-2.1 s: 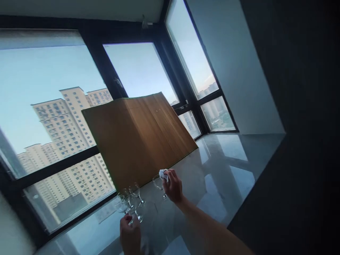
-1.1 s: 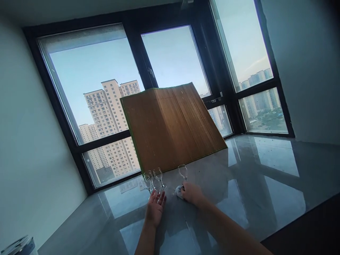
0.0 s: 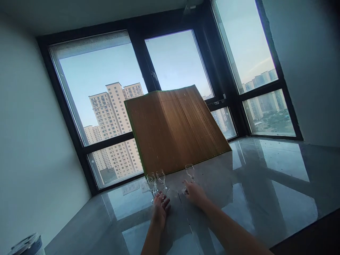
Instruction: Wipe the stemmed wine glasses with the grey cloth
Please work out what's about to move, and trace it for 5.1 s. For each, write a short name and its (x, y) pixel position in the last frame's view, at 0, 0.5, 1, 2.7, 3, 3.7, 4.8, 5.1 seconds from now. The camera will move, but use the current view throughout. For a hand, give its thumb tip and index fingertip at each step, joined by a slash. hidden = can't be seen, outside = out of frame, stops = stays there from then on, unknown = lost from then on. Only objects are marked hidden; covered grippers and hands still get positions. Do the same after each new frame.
grey cloth: (185, 191) (181, 195) (179, 199) (178, 186) (176, 189) (174, 191) stops
clear stemmed wine glass: (160, 189) (167, 193) (167, 195) (169, 193) (166, 195) (166, 195) (169, 194) (168, 193)
left hand: (162, 193)/(161, 192) (171, 198)/(164, 191) (169, 201)/(165, 194) (170, 198)/(166, 190) (167, 199)/(163, 191) (169, 200)/(166, 192) (172, 196)/(168, 192) (171, 195)/(168, 190)
right hand: (188, 192)/(183, 182) (185, 196)/(178, 176) (181, 198)/(176, 183) (180, 193)/(178, 179) (179, 198)/(176, 179) (180, 199)/(175, 181) (177, 195)/(173, 181) (177, 194)/(173, 182)

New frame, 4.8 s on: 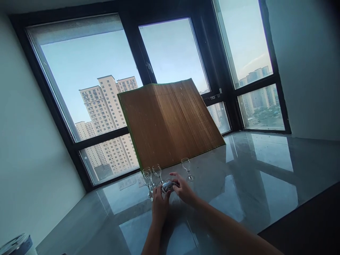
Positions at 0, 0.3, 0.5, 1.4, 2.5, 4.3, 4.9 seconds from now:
grey cloth: (168, 186) (168, 185) (168, 185) (169, 186) (153, 185) (168, 188) (171, 186)
clear stemmed wine glass: (165, 188) (165, 187) (165, 187) (165, 188) (154, 187) (165, 191) (167, 188)
left hand: (168, 189)/(165, 185) (167, 188)/(164, 184) (167, 188)/(164, 184) (167, 189)/(166, 187) (151, 187)/(157, 188) (170, 192)/(167, 187) (170, 193)/(166, 185)
right hand: (173, 188)/(169, 175) (173, 187)/(169, 176) (173, 186)/(169, 176) (172, 194)/(167, 176) (185, 186)/(185, 180) (170, 201)/(166, 183) (173, 184)/(174, 179)

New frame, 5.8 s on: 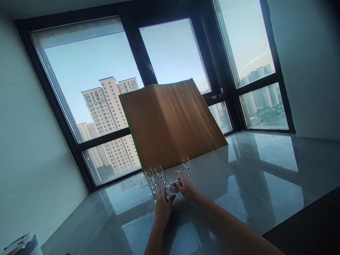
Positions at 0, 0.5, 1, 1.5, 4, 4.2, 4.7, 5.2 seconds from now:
grey cloth: (173, 187) (175, 187) (179, 177) (171, 186) (189, 175) (190, 175) (189, 177) (190, 173)
clear stemmed wine glass: (168, 189) (169, 190) (162, 184) (164, 188) (189, 169) stops
left hand: (172, 195)/(169, 187) (173, 194)/(169, 187) (164, 185)/(163, 187) (151, 186)/(160, 187) (146, 192)/(142, 187) (147, 192)/(144, 186) (147, 192)/(147, 187) (154, 191)/(154, 188)
right hand: (174, 183)/(173, 173) (178, 179)/(176, 173) (183, 172)/(182, 170) (170, 187)/(169, 174) (188, 175)/(196, 164) (188, 175)/(196, 165) (188, 178)/(196, 166) (187, 173)/(197, 163)

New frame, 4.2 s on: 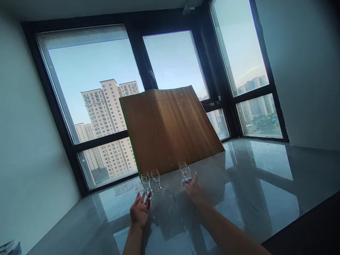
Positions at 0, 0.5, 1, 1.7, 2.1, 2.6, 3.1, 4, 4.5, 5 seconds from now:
grey cloth: (186, 181) (186, 183) (186, 179) (170, 194) (173, 188) (174, 188) (175, 190) (172, 192) (172, 191) (173, 189)
clear stemmed wine glass: (146, 185) (146, 185) (148, 188) (159, 198) (165, 198) (162, 194) (164, 194) (163, 196) (164, 195) hidden
left hand: (142, 197)/(139, 191) (142, 197)/(143, 192) (149, 196)/(150, 194) (162, 204)/(158, 194) (168, 207)/(167, 195) (164, 199)/(160, 191) (166, 202)/(162, 192) stops
right hand: (185, 181)/(193, 171) (185, 184)/(193, 172) (184, 179)/(194, 169) (170, 200)/(168, 181) (174, 192)/(173, 176) (173, 190)/(175, 176) (177, 187)/(177, 176) (174, 196)/(172, 184) (172, 194)/(173, 181) (171, 188)/(174, 180)

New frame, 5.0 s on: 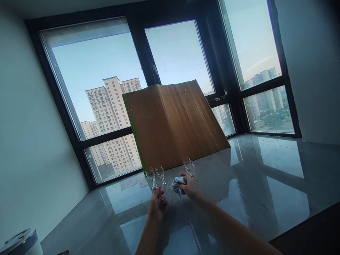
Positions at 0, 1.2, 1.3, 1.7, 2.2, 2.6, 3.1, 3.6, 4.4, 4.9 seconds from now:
grey cloth: (178, 184) (175, 196) (173, 198) (171, 203) (172, 200) (175, 196) (174, 195) (175, 193) stops
clear stemmed wine glass: hidden (162, 190) (162, 191) (166, 185) (171, 182) (178, 175) (179, 171) stops
clear stemmed wine glass: (160, 174) (160, 174) (160, 174) (160, 174) (160, 174) (160, 174) (160, 174) (160, 174) (160, 174) (156, 187)
right hand: (176, 183)/(179, 176) (179, 202)/(172, 195) (178, 203)/(170, 196) (177, 208)/(168, 202) (177, 206)/(171, 201) (176, 194)/(178, 193) (176, 192)/(178, 191) (179, 192)/(175, 181) (182, 198)/(172, 185) (183, 198)/(176, 181)

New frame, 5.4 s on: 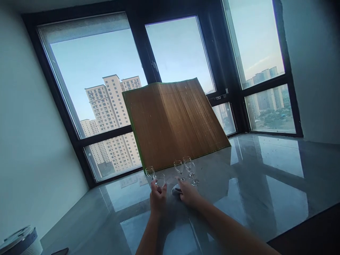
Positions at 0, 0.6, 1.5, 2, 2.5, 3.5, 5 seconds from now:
clear stemmed wine glass: (160, 182) (168, 185) (170, 188) (171, 189) (172, 188) (170, 185) (164, 184)
left hand: (163, 183)/(158, 180) (172, 188)/(163, 181) (171, 194)/(168, 183) (171, 193)/(173, 184) (170, 192)/(172, 182) (171, 188)/(168, 178) (166, 189)/(162, 182)
right hand: (182, 195)/(176, 178) (178, 189)/(175, 172) (178, 183)/(179, 170) (176, 195)/(171, 175) (173, 191)/(171, 173) (175, 180)/(173, 170) (178, 196)/(170, 193)

